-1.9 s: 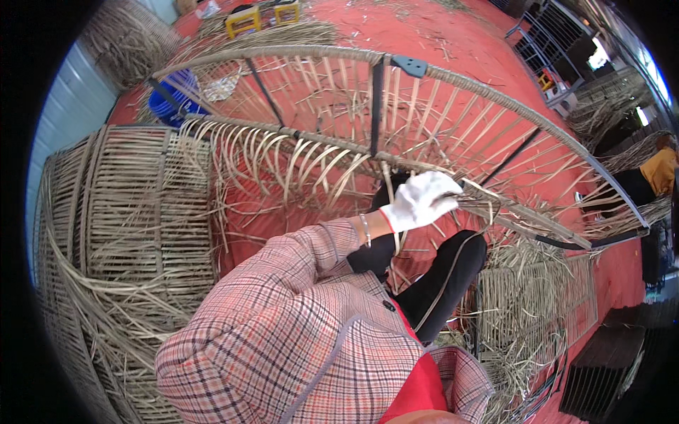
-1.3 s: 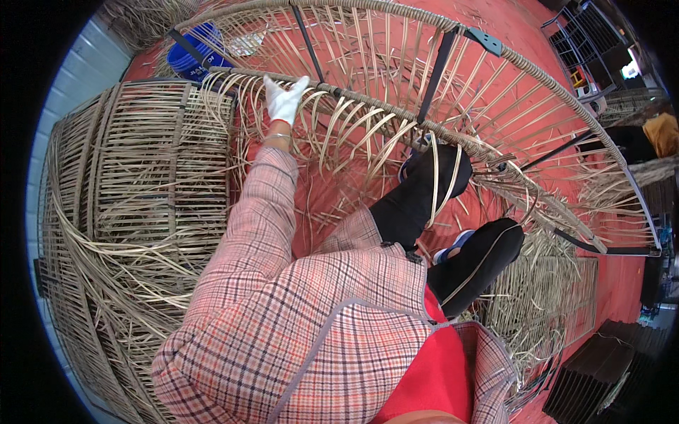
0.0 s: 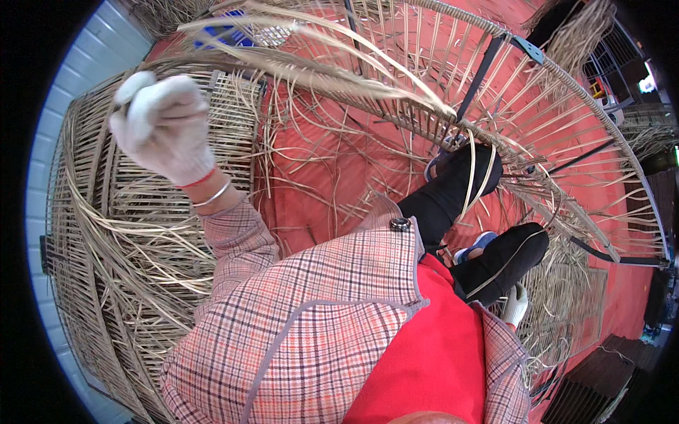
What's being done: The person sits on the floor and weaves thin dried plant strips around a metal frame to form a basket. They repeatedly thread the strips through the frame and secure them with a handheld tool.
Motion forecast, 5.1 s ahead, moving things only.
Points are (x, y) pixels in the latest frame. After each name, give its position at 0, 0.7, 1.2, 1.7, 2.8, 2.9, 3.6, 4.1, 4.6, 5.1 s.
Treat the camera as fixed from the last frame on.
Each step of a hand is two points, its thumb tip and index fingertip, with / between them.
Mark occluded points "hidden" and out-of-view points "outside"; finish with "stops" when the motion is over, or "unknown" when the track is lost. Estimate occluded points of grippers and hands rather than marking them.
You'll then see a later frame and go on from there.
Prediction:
curved metal basket frame with woven strips: (472, 90) (472, 90) (482, 99) (463, 93) (489, 110) (493, 117) (475, 104) (473, 105) (475, 103) (468, 93)
long thin weaving strip: (520, 247) (520, 247) (520, 247) (520, 247) hidden hidden (520, 276) (504, 273) (611, 302) (621, 217)
left hand: (119, 110)/(115, 106) (403, 61)/(398, 24) (475, 58)/(479, 46) (496, 55)/(501, 43) (536, 107)/(566, 90) (576, 144)/(593, 139) (564, 156)/(578, 153) (578, 174)/(584, 160) (579, 173)/(583, 163) (576, 160)/(573, 157)
right hand: (514, 287)/(515, 282) (518, 292)/(521, 289) (622, 230)/(645, 224) (622, 207)/(629, 199) (603, 196)/(611, 188) (604, 199)/(614, 191) (589, 173)/(589, 178) (580, 150)/(582, 154) (612, 370)/(610, 373) (564, 173)/(574, 165)

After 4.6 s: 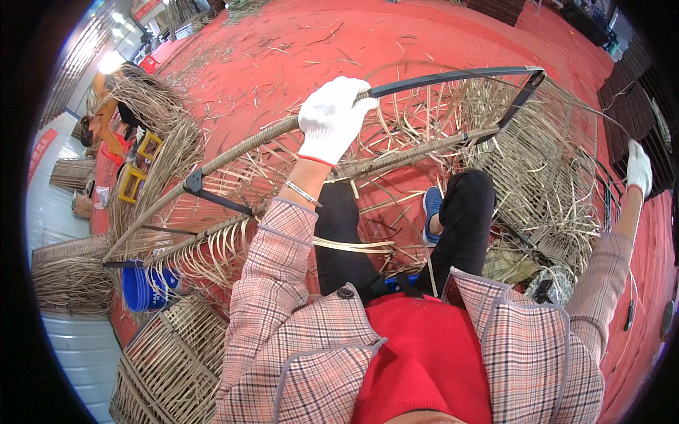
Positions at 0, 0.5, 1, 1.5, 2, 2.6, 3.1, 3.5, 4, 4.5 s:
long thin weaving strip: (562, 100) (461, 58) (448, 73) (443, 78) (496, 109) (504, 112) (477, 81) (495, 68) (424, 96) (365, 65)
left hand: (374, 102)/(365, 91) (359, 99)/(358, 97) (357, 103)/(363, 91) (368, 102)/(365, 88) (374, 103)/(371, 88) (371, 104)/(367, 89) (374, 105)/(367, 89) (363, 99)/(359, 95) (366, 97)/(367, 90) (375, 103)/(371, 81)
right hand: (631, 140)/(633, 140) (369, 118)/(370, 98) (385, 128)/(387, 129) (345, 60)/(364, 66) (558, 144)/(561, 141) (607, 161)/(601, 162) (601, 210)/(618, 184) (380, 123)/(376, 107) (396, 130)/(396, 132) (351, 46)/(367, 44)

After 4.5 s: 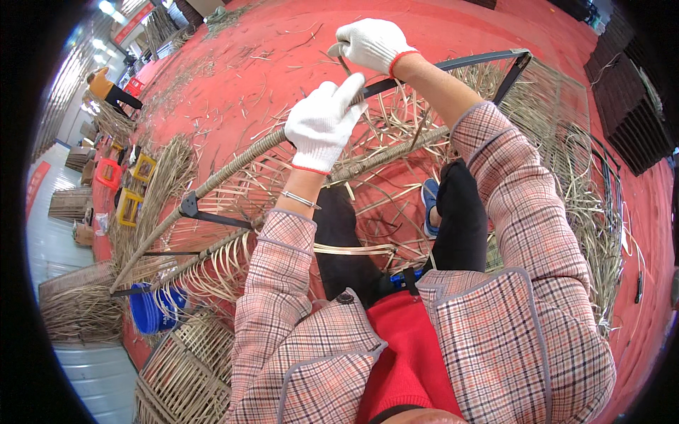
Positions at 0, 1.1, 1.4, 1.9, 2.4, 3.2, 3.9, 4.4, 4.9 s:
curved metal basket frame with woven strips: (260, 185) (264, 186) (259, 187) (256, 179) (255, 172) (249, 179) (293, 188) (308, 189) (316, 188)
long thin weaving strip: (346, 68) (412, 93) (426, 82) (419, 38) (394, 85) (422, 84) (398, 146) stops
left hand: (360, 106)/(354, 84) (354, 104)/(350, 87) (355, 103)/(352, 88) (350, 98)/(345, 86) (349, 94)/(342, 80) (341, 110)/(333, 79) (382, 202)/(375, 193) (388, 213)/(374, 206) (392, 209)/(383, 186)
right hand: (330, 49)/(346, 45) (401, 152)/(391, 133) (362, 138)/(362, 128) (377, 152)/(371, 128) (348, 110)/(349, 104) (367, 145)/(371, 143) (386, 163)/(389, 167) (387, 164)/(389, 165) (383, 160)/(384, 161)

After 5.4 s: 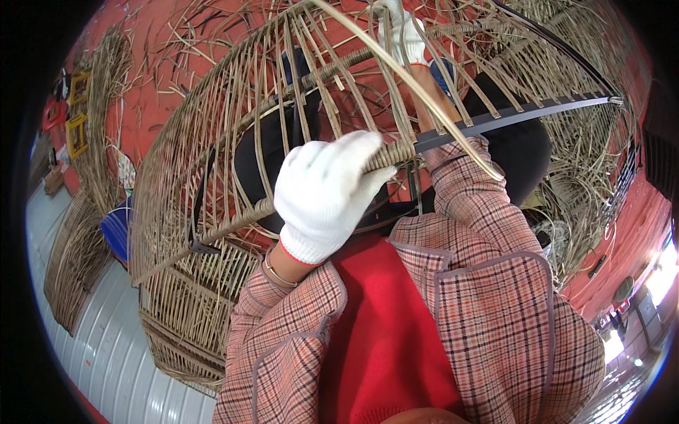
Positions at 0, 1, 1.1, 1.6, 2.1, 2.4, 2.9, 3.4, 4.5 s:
curved metal basket frame with woven strips: (244, 138) (242, 139) (243, 137) (240, 134) (229, 138) (202, 151) (158, 183) (121, 320) (97, 238)
long thin weaving strip: (419, 90) (419, 90) (419, 90) (419, 90) (419, 90) (419, 90) (419, 90) (419, 90) (322, 87)
left hand: (380, 171)/(373, 137) (389, 167)/(372, 133) (382, 169)/(369, 138) (383, 171)/(356, 116) (369, 181)/(344, 113) (306, 182)/(298, 100) (190, 213)/(191, 123) (225, 211)/(135, 241) unknown
right hand: (370, 23)/(369, 21) (371, 28)/(367, 22) (371, 29)/(366, 23) (388, 28)/(378, 18) (383, 25)/(374, 19) (386, 27)/(386, 22) (385, 52)/(393, 46) (381, 45)/(382, 42) (245, 101)/(238, 3)

